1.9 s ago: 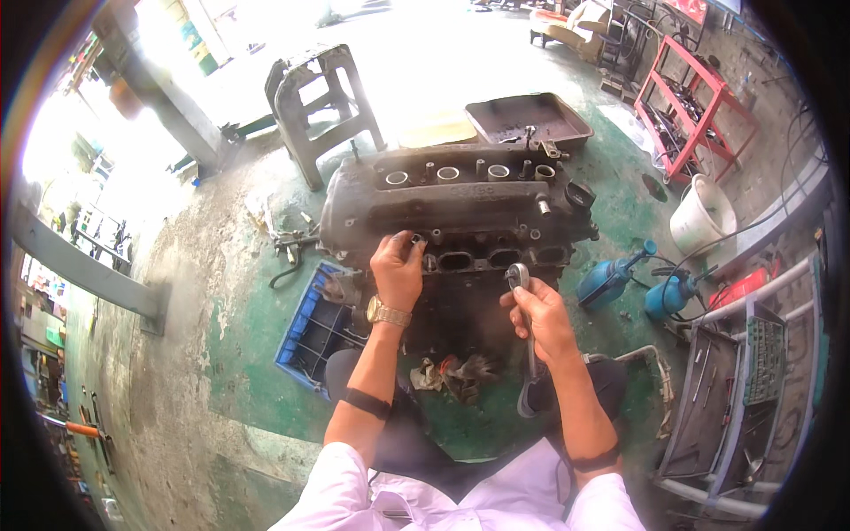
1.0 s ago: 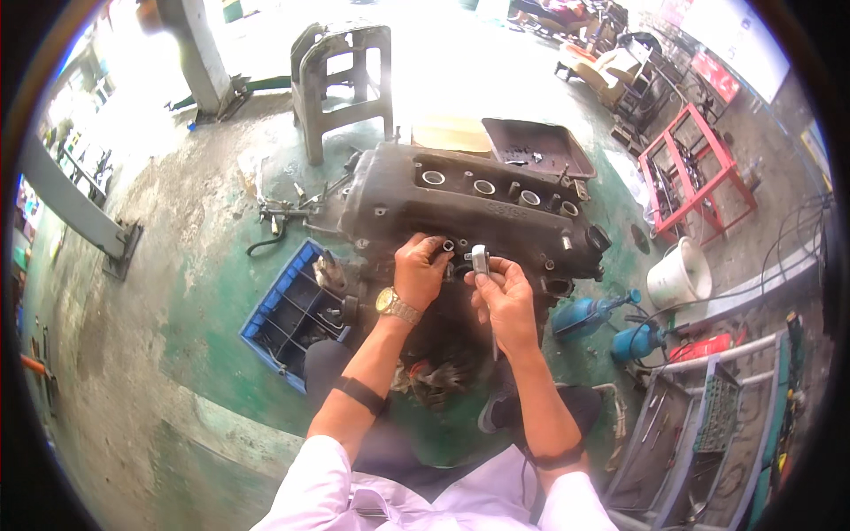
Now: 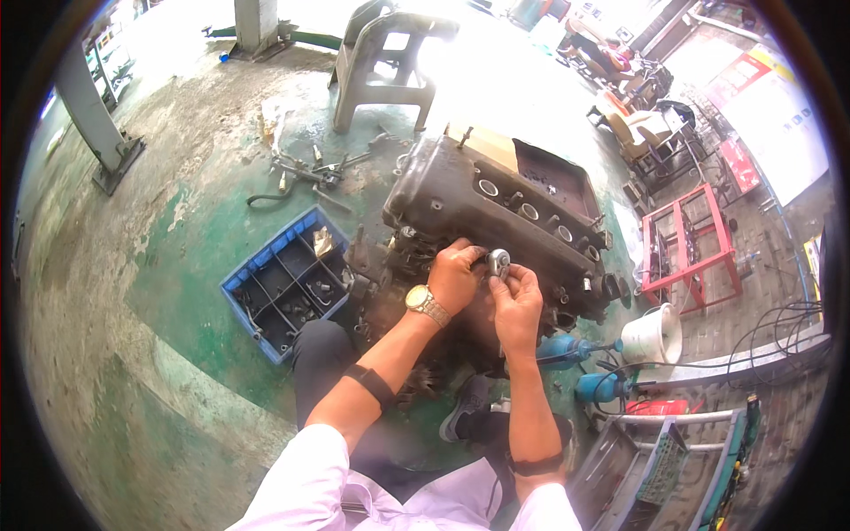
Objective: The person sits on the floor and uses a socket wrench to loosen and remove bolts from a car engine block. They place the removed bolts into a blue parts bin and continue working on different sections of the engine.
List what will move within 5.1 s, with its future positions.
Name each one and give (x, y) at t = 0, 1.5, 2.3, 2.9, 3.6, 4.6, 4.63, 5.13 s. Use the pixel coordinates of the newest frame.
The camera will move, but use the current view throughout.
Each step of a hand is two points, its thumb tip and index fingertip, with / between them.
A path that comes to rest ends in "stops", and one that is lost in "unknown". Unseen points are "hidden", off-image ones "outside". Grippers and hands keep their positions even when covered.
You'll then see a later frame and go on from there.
chrome ratchet wrench: (499, 272) (502, 269) (511, 270) (500, 267) (502, 264) (522, 266) stops
small metal socket: (482, 259) (484, 260) (493, 264) (483, 260) (483, 256) (498, 264) stops
right hand: (493, 279)/(502, 269) (498, 280)/(495, 281) (510, 282)/(511, 278) (503, 280)/(507, 274) (502, 277)/(503, 270) (524, 273)/(525, 280) stops

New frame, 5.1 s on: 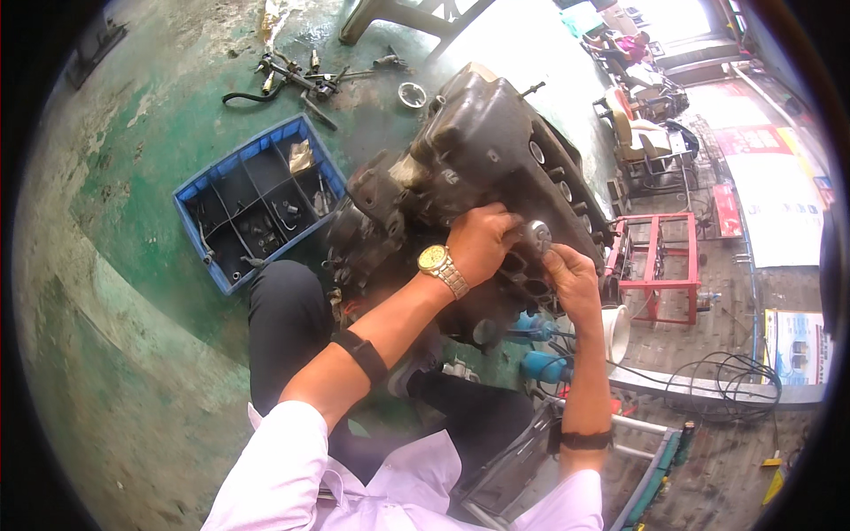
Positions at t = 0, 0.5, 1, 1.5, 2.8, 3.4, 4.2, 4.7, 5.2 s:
chrome ratchet wrench: (541, 243) (533, 265) (526, 261) (530, 252) (555, 285) (496, 330) stops
small metal socket: (519, 231) (519, 229) (515, 232) hidden (509, 227) (481, 205) (468, 194) (477, 204) (473, 200)
left hand: (516, 234)/(519, 223) (516, 233)/(516, 221) (517, 233)/(516, 224) (514, 235)/(518, 221) (509, 230)/(513, 219) (487, 215)/(485, 201) (463, 197)/(476, 179) (473, 208)/(485, 201) (469, 206)/(481, 195)
right hand: (547, 254)/(540, 254) (539, 264)/(521, 268) (528, 259)/(513, 264) (529, 259)/(522, 271) (550, 300)/(541, 301) (495, 340)/(489, 342) stops

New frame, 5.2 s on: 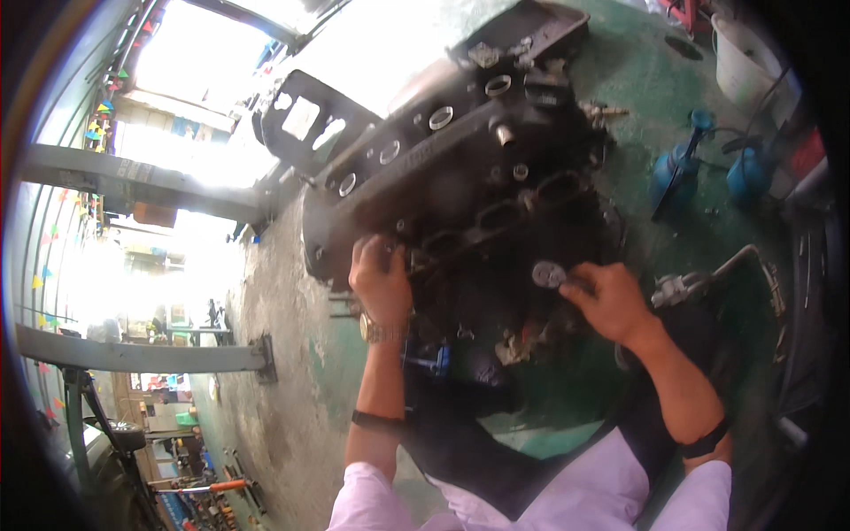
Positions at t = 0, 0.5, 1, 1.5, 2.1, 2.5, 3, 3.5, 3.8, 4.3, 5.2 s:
chrome ratchet wrench: (558, 279) (560, 276) (563, 275) (564, 274) (565, 274) (564, 276) (569, 259) (583, 243) (580, 269) (560, 359) (568, 354)
small metal socket: (389, 247) hidden hidden hidden hidden hidden hidden (465, 324) (480, 342) (536, 364) (552, 355)
left hand: (395, 250)/(387, 238) (378, 251)/(379, 251) (398, 240)/(391, 240) (395, 241)/(390, 238) (398, 237)/(389, 237) (396, 239)/(388, 240) (397, 239)/(390, 240) (460, 320)/(467, 310) (468, 340)/(481, 338) (523, 359)/(535, 361) (549, 354)/(559, 361)
right hand: (565, 290)/(573, 282) (566, 285)/(573, 279) (568, 286)/(576, 277) (569, 285)/(576, 278) (572, 285)/(580, 279) (572, 287)/(580, 281) (571, 273)/(580, 265) (583, 264)/(591, 262) (579, 288)/(583, 285) (564, 367)/(568, 380) (568, 363)/(577, 369)

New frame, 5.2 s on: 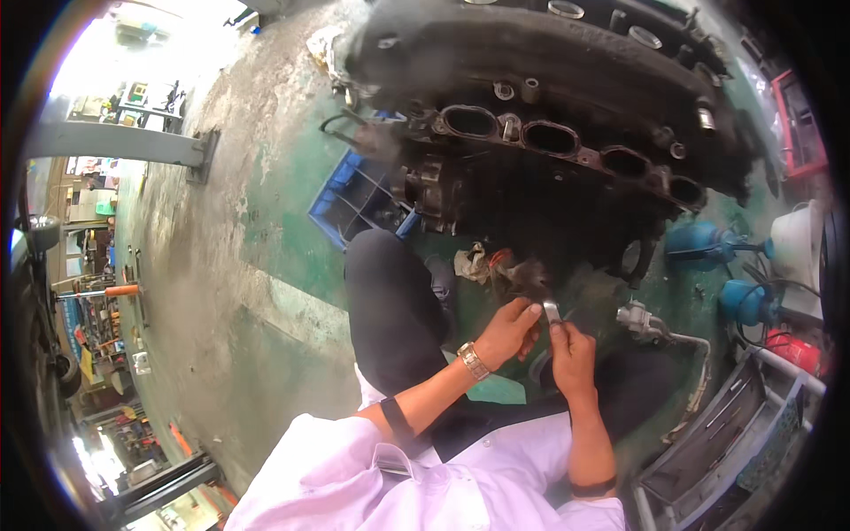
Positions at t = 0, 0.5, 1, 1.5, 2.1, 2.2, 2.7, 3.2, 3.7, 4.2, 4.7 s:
chrome ratchet wrench: (554, 317) (539, 326) (579, 350) (485, 103) (649, 287) (664, 320) (679, 357) (633, 469) outside hidden hidden
small metal socket: (538, 308) (526, 321) (530, 338) (158, 231) (156, 395) (154, 402) (82, 398) (176, 334) (335, 252) (390, 256) (245, 263)
left hand: (538, 305)/(539, 317) (526, 312)/(527, 331) (517, 324)/(535, 337) (148, 244)/(172, 194) (143, 390)/(166, 391) (144, 398)/(160, 399) (81, 403)/(84, 399) (76, 236)/(81, 232) (331, 248)/(336, 253) (389, 253)/(391, 258) (236, 258)/(254, 263)
right hand: (551, 327)/(552, 335) (541, 335)/(540, 345) (572, 377)/(562, 394) (458, 179)/(450, 231) (641, 314)/(662, 330) (655, 339)/(673, 354) (668, 396)/(686, 407) unknown

